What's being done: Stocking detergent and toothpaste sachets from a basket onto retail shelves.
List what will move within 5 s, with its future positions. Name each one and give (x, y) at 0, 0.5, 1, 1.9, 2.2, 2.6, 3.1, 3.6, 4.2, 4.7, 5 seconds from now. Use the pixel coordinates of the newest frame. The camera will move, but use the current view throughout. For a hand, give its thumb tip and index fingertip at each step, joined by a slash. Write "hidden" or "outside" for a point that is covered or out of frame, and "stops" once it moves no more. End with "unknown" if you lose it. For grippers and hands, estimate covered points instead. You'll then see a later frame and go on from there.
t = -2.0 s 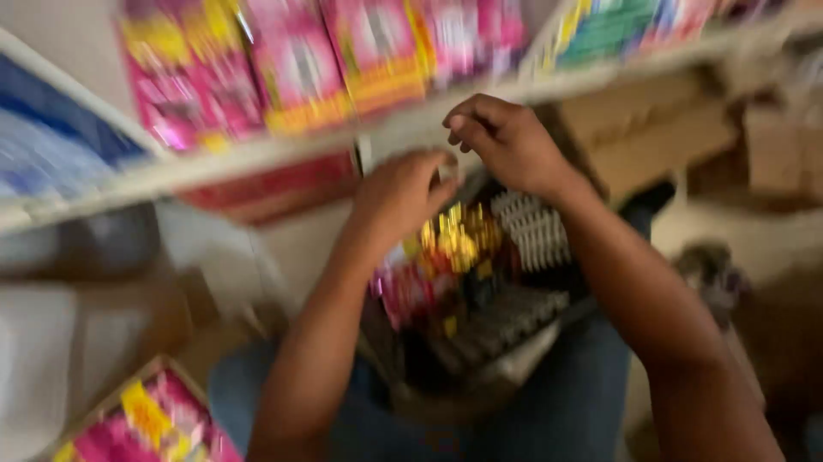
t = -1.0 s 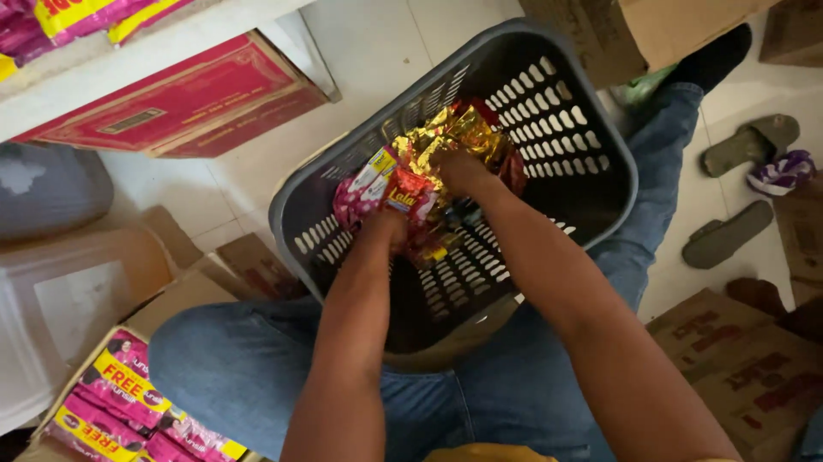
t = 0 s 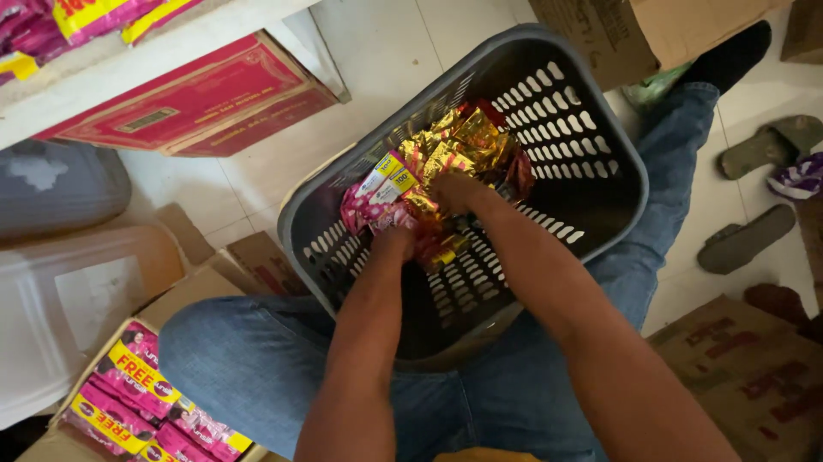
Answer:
pink floral 3X sachet: hidden hidden hidden hidden (392, 175) (408, 187) (410, 177) (412, 154) (431, 134) outside outside
left hand: (404, 243)/(405, 237) (387, 197)/(377, 192) (396, 247)/(389, 244) (398, 217)/(390, 214) (391, 190)/(387, 173) (398, 193)/(392, 189) (389, 175)/(393, 190) (396, 179)/(406, 173) (418, 169)/(425, 167) outside outside
right hand: (444, 206)/(442, 203) (428, 198)/(417, 184) (426, 210)/(430, 202) (429, 212)/(417, 200) (409, 187)/(412, 182) (418, 182)/(419, 184) (429, 184)/(436, 195) (451, 166)/(441, 168) (460, 102)/(451, 97) outside outside

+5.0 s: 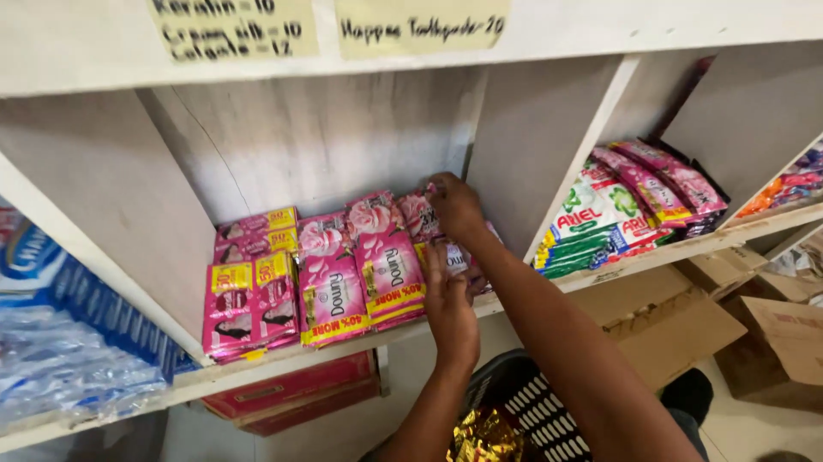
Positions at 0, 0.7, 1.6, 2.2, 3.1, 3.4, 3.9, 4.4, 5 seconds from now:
left hand: (459, 278)/(439, 245) (470, 354)/(474, 337) (444, 406)/(443, 404) (455, 453)/(448, 445) outside/(455, 461) (446, 434)/(443, 437) outside/(456, 461) (439, 425)/(437, 427) (437, 415)/(436, 417)
right hand: (429, 195)/(432, 179) (478, 223)/(471, 215) (481, 411)/(479, 408) (485, 439)/(482, 434) (483, 452)/(483, 447) (479, 451)/(484, 446) (483, 425)/(486, 428) (481, 451)/(478, 434) (467, 455)/(474, 444)

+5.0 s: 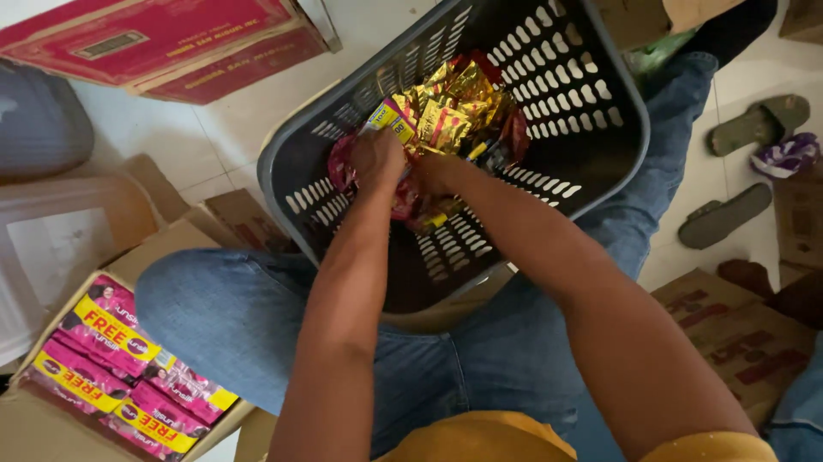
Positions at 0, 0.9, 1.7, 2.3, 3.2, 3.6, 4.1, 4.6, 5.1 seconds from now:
purple Downy sachet: hidden (418, 147) (434, 137) outside outside outside stops
left hand: (387, 139)/(387, 141) (402, 124)/(400, 133) (392, 129)/(390, 130) outside outside (407, 149)/(398, 131) (377, 145)/(376, 141) (384, 159)/(380, 157) (396, 163)/(390, 159)
right hand: (416, 180)/(427, 169) (431, 101)/(425, 121) (460, 100)/(458, 113) outside outside (433, 96)/(434, 86) (448, 130)/(450, 133) (438, 191)/(442, 185) (410, 212)/(405, 201)

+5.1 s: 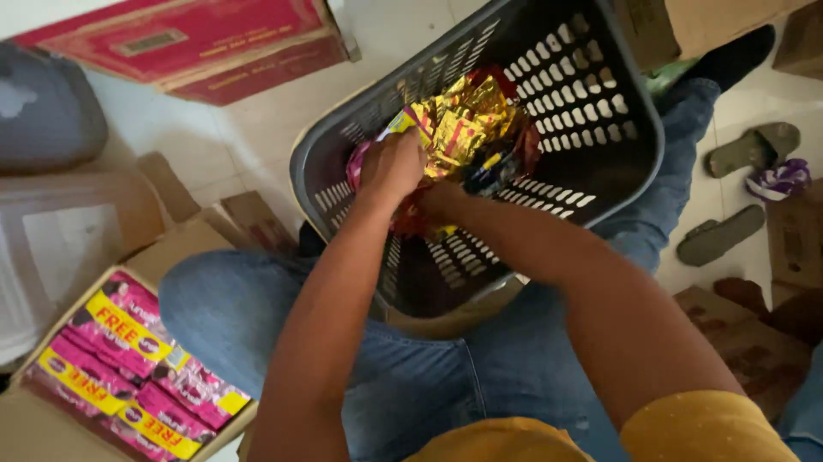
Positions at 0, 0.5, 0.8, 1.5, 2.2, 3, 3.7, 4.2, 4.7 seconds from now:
pink-red Del sachet: hidden (429, 174) (422, 128) (466, 100) outside outside outside stops
left hand: (419, 147)/(412, 143) (420, 170)/(423, 160) (436, 149)/(434, 136) (441, 77)/(435, 91) outside outside (409, 192)/(404, 188) (421, 128)/(417, 128) (411, 155)/(407, 155)
right hand: (425, 199)/(420, 188) (433, 145)/(432, 143) (440, 105)/(447, 121) (492, 110)/(494, 86) outside outside (474, 173)/(470, 156) (464, 145)/(458, 136) (446, 169)/(448, 156)

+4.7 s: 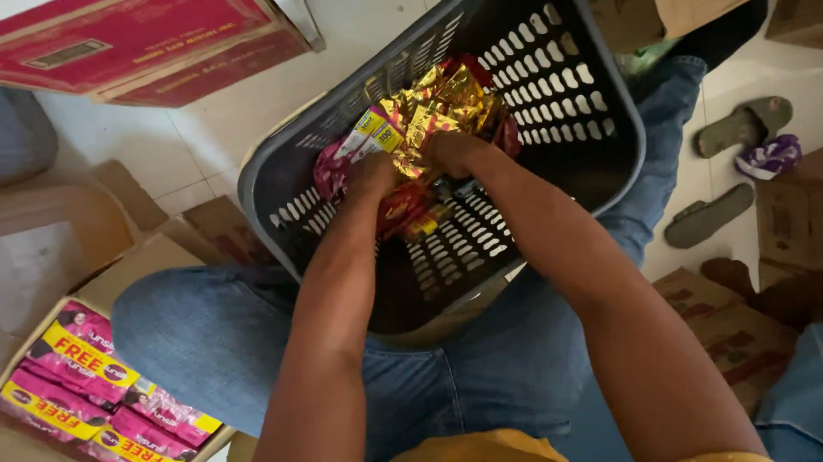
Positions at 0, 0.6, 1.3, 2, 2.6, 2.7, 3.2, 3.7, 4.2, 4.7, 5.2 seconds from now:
orange-red Lala sachet: hidden hidden hidden (406, 171) (414, 141) (388, 94) outside outside hidden hidden hidden
left hand: (388, 170)/(385, 170) (395, 212)/(387, 195) (400, 209)/(391, 196) (387, 141)/(374, 140) (387, 82)/(385, 101) (353, 19)/(346, 44) outside outside outside (366, 196)/(364, 187) (387, 147)/(383, 143)
right hand: (425, 182)/(428, 168) (429, 183)/(417, 173) (430, 184)/(427, 173) (425, 175)/(411, 150) (454, 142)/(453, 157) (448, 113)/(440, 124) outside outside (413, 29)/(402, 12) (404, 196)/(400, 185) (408, 164)/(406, 156)

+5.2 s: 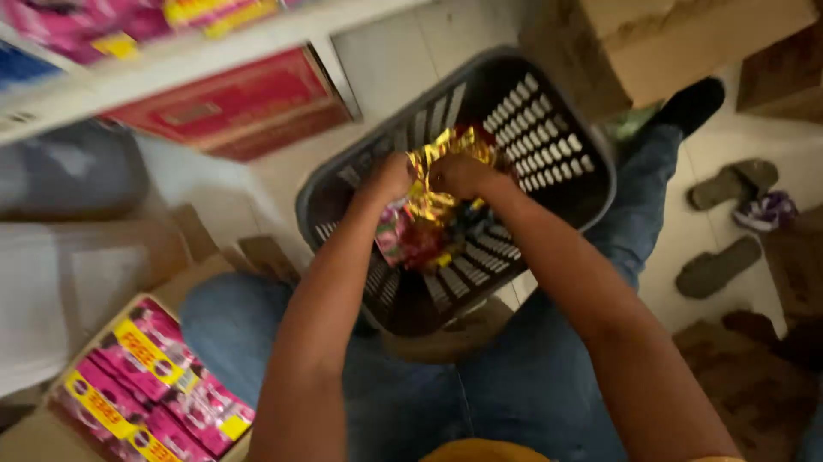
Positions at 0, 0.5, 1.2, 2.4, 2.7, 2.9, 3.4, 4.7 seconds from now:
light pink and white sachet: hidden hidden (424, 217) (409, 187) (418, 169) (433, 114) outside outside
left hand: (416, 173)/(412, 170) (418, 224)/(416, 220) (405, 211)/(403, 210) (390, 178)/(393, 180) (407, 164)/(405, 167) (398, 102)/(401, 109) outside (433, 247)/(432, 239)
right hand: (432, 188)/(431, 181) (429, 216)/(430, 212) (433, 204)/(424, 191) (423, 180)/(420, 178) (434, 173)/(425, 161) (450, 128)/(462, 111) outside (433, 213)/(426, 204)

